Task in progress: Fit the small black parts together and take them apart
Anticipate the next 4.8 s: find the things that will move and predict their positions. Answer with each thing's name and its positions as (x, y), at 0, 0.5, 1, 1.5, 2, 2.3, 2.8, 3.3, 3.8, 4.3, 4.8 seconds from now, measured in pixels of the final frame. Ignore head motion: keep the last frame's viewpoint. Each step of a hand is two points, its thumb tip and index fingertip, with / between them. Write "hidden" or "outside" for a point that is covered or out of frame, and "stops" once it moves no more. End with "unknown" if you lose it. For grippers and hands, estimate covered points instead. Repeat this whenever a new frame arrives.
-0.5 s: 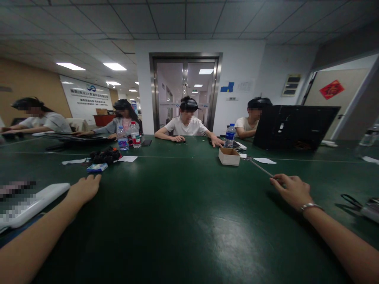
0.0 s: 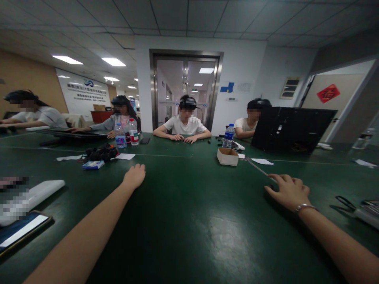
small black and silver insert: hidden (177, 165) (179, 168) (181, 170) stops
left hand: (145, 172)/(144, 171) (181, 164)/(181, 163) (185, 167)/(183, 166) (184, 172)/(181, 169) (185, 173)/(182, 170) (185, 172)/(183, 170) (184, 169)/(182, 172) (184, 171)/(182, 170) (186, 173)/(183, 170) (185, 169)/(180, 173) (184, 168)/(180, 174)
right hand: (266, 183)/(269, 177) (181, 173)/(181, 171) (183, 178)/(185, 173) (185, 177)/(184, 172) (186, 176)/(187, 168) (188, 172)/(188, 168) (186, 175)/(189, 169) (187, 170)/(189, 173) (188, 166)/(190, 175) (186, 170)/(189, 175) (186, 172)/(187, 172)

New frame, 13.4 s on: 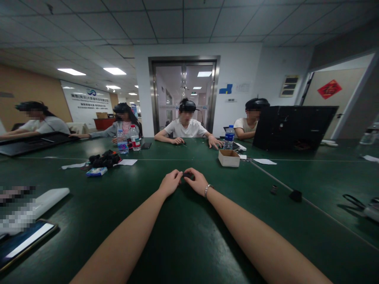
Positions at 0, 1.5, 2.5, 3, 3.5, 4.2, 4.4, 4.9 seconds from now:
right hand: (185, 178)/(184, 174) (185, 180)/(184, 173) (184, 180)/(185, 174) (184, 177)/(185, 173) (186, 173)/(186, 173) (187, 175)/(186, 172) (187, 174)/(186, 172) (188, 170)/(188, 178)

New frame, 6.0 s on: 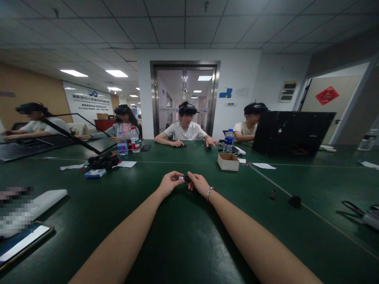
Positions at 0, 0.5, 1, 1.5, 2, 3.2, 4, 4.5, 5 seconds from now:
left hand: (185, 181)/(183, 176) (185, 181)/(183, 177) (185, 181)/(183, 177) (185, 179)/(183, 177) (182, 175)/(179, 182) (181, 174)/(180, 177) (181, 174)/(180, 182) stops
right hand: (188, 172)/(187, 181) (187, 173)/(186, 181) (187, 173)/(187, 182) (187, 174)/(186, 181) (184, 181)/(186, 176) (185, 177)/(185, 179) (183, 182)/(185, 176) (188, 172)/(186, 180) (185, 177)/(186, 177)

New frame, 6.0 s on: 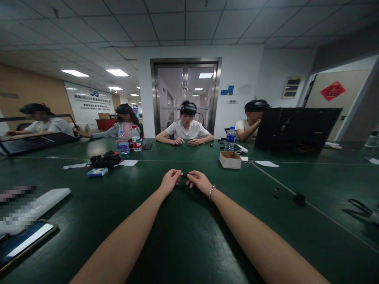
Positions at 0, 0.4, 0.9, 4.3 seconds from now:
left hand: (181, 171)/(181, 174) (183, 173)/(182, 173) (185, 171)/(184, 168) (82, 194)/(81, 192)
right hand: (187, 176)/(187, 176) (187, 175)/(187, 176) (188, 172)/(187, 175) (191, 185)/(189, 185)

